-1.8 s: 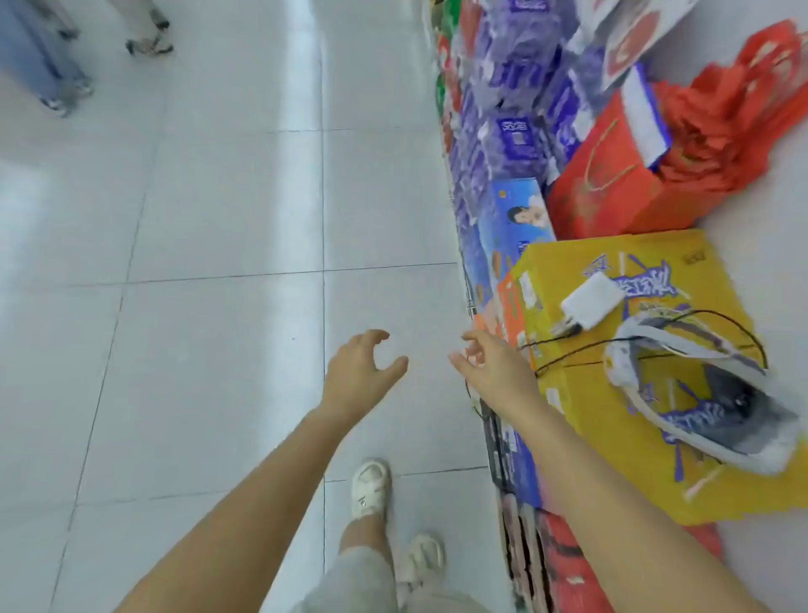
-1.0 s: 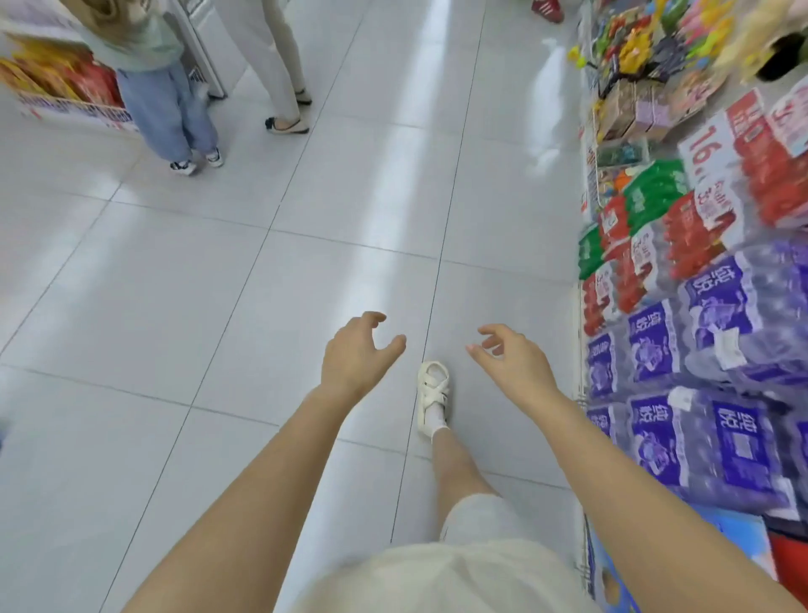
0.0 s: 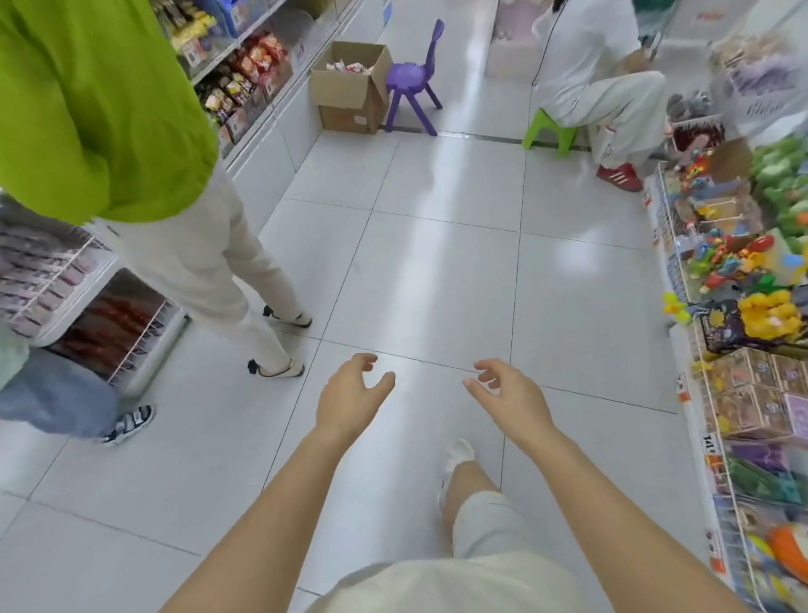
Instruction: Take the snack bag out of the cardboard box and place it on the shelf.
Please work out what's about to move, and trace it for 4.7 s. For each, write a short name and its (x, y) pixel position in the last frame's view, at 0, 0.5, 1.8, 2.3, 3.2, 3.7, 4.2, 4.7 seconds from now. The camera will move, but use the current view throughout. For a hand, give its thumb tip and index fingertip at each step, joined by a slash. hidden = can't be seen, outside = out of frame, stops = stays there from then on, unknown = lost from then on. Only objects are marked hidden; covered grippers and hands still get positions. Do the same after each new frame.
red and white snack bag: hidden hidden hidden hidden outside (350, 65) (353, 59) (348, 42)
left hand: (391, 372)/(376, 357) (402, 142)/(391, 146) outside outside outside/(325, 3) (352, 62)/(347, 69) (359, 56)/(353, 62) (349, 46)/(341, 55)
right hand: (465, 379)/(471, 368) (446, 137)/(450, 140) outside outside outside (355, 59)/(349, 60) (355, 56)/(354, 61) (349, 38)/(346, 44)

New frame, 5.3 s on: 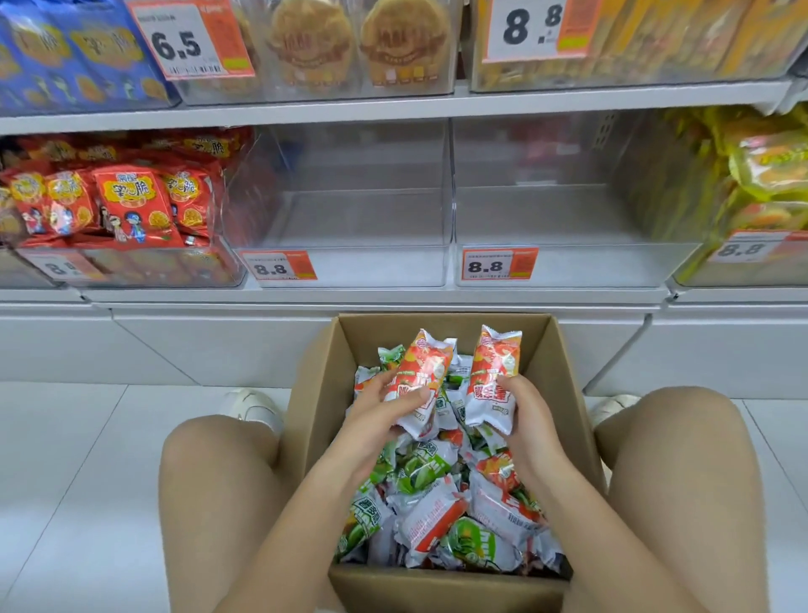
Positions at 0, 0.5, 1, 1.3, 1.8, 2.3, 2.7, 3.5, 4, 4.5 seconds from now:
red and white snack bag: (420, 377) (411, 355) (394, 333) (344, 306) (355, 322) (348, 294) (304, 238) (295, 183) (292, 192) (288, 187)
red and white snack bag: (492, 378) (501, 357) (455, 339) (419, 307) (415, 282) (388, 290) (340, 220) (318, 164) (300, 158) (297, 155)
left hand: (433, 396)/(412, 372) (402, 341)/(392, 336) (385, 299)/(392, 309) (332, 259)/(363, 291) (334, 268)/(386, 294) (326, 234)/(366, 262) (284, 184)/(319, 219) (278, 242)/(284, 254) stops
right hand: (501, 374)/(495, 365) (501, 356)/(495, 351) (445, 346)/(453, 329) (414, 326)/(427, 288) (408, 283)/(426, 278) (375, 269)/(377, 269) (290, 250)/(305, 216) (282, 185)/(308, 158) (287, 197)/(295, 174) (283, 190)/(302, 156)

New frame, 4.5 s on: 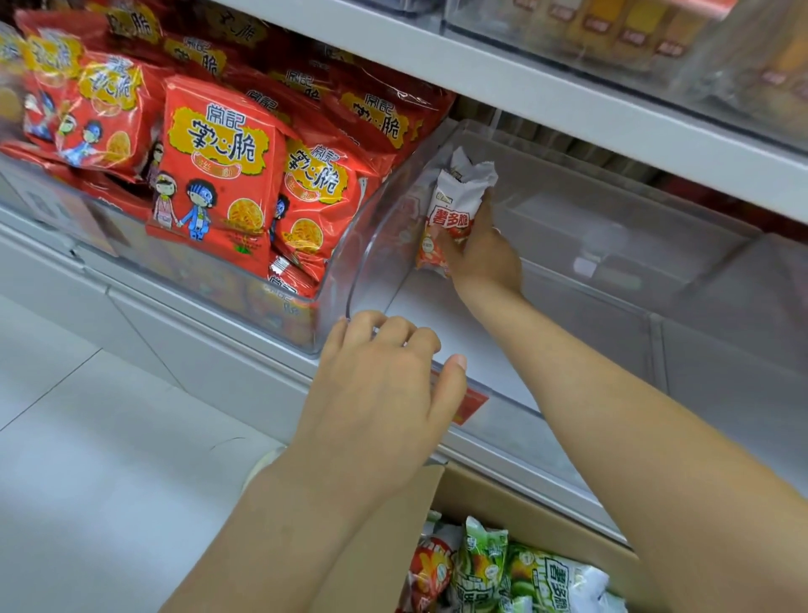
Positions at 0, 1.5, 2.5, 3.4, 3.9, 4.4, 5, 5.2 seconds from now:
red and white snack bag: hidden outside outside outside (634, 328) (510, 226) (499, 245) (499, 241)
red and white snack bag: hidden hidden outside outside (617, 357) (543, 205) (516, 200) (517, 195)
left hand: (450, 357)/(426, 363) outside outside outside (542, 398)/(480, 285) (486, 378)/(468, 325) (507, 413)/(472, 372) (496, 414)/(460, 389)
right hand: (438, 224)/(485, 186) outside outside outside (576, 328)/(589, 298) (478, 243)/(521, 207) (470, 264)/(495, 227) (468, 251)/(506, 218)

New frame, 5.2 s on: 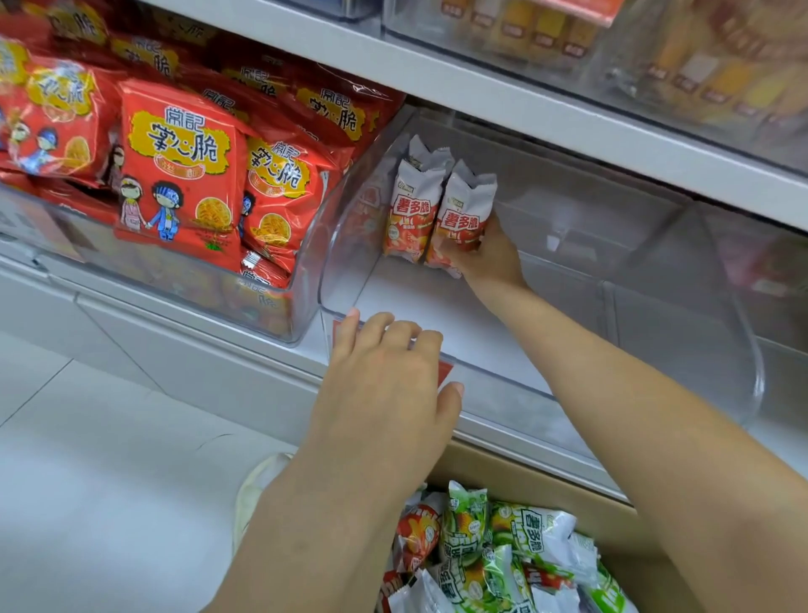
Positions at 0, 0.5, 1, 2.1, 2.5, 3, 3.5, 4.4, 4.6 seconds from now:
left hand: (459, 378)/(430, 362) (468, 372)/(444, 322) (524, 412)/(517, 378) outside outside outside outside outside outside
right hand: (432, 235)/(466, 201) (423, 227)/(456, 203) (594, 318)/(574, 302) outside outside outside outside outside outside

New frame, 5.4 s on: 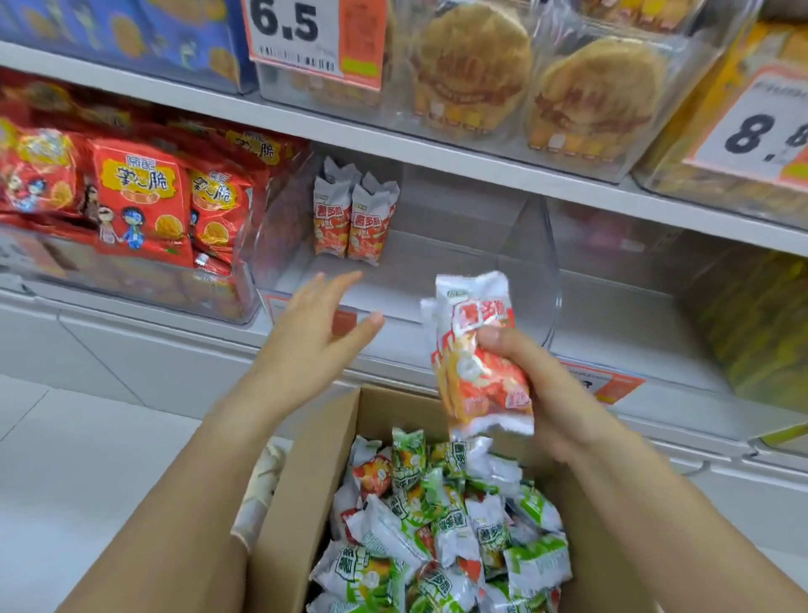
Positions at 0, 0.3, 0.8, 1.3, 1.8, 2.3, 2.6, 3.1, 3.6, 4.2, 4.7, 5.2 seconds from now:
red and white snack bag: (484, 354) (428, 244) (407, 230) (413, 232) (411, 232) (417, 235) (408, 233) (403, 229) (405, 231) stops
red and white snack bag: (436, 339) (443, 285) (433, 212) (441, 208) (421, 192) (411, 199) (411, 194) (410, 189) (415, 190) stops
left hand: (389, 313)/(368, 276) (362, 333)/(344, 310) (356, 333)/(345, 316) (356, 344)/(340, 320) (357, 343)/(341, 318) (358, 343)/(342, 318) (357, 343)/(341, 318) (357, 343)/(342, 319) (355, 344)/(343, 322) (451, 446)/(452, 424) outside outside
right hand: (478, 365)/(443, 342) (407, 223)/(414, 244) (394, 239)/(440, 197) (410, 254)/(432, 211) (395, 236)/(427, 204) (398, 233)/(427, 216) (388, 234)/(404, 221) (394, 235)/(412, 207) (389, 233)/(421, 205) (514, 492)/(510, 472) outside outside

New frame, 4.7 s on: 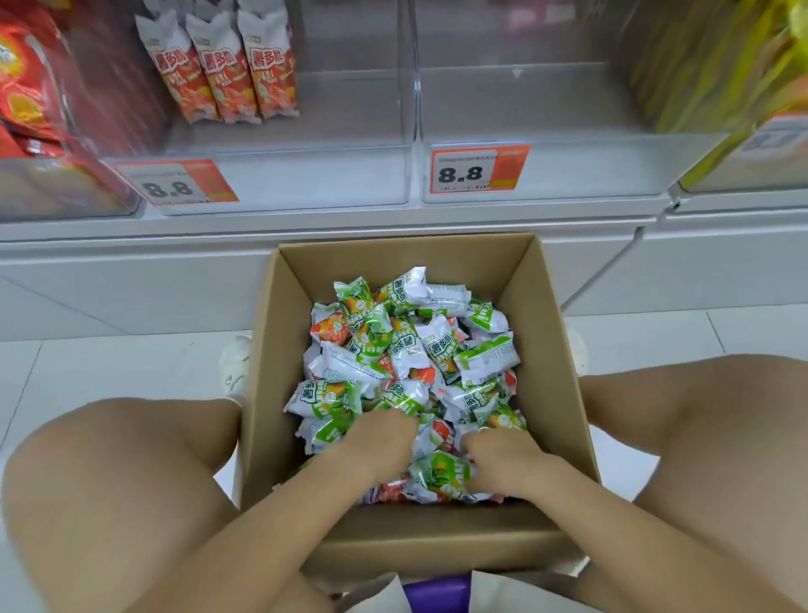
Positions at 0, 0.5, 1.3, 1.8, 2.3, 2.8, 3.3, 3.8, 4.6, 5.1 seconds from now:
green and white snack bag: (397, 443) (425, 453) (423, 423) (498, 401) (502, 384) (592, 62) outside (433, 1) (438, 19) (431, 23)
green and white snack bag: (444, 475) (466, 445) (507, 405) (534, 408) (532, 386) (630, 103) hidden hidden outside outside
left hand: (396, 437)/(399, 437) (401, 464)/(401, 427) (424, 423)/(411, 369) (465, 451)/(490, 436) (493, 377)/(459, 316) (548, 184)/(508, 135) (400, 88)/(369, 85) (392, 114)/(386, 153) (389, 114)/(383, 147) (387, 112)/(382, 147)
right hand: (462, 482)/(467, 450) (464, 463)/(483, 443) (499, 401)/(521, 371) (521, 361)/(491, 361) (512, 358)/(494, 339) (511, 185)/(507, 157) outside/(501, 20) (418, 48)/(434, 24) (422, 54)/(429, 34) (423, 58)/outside

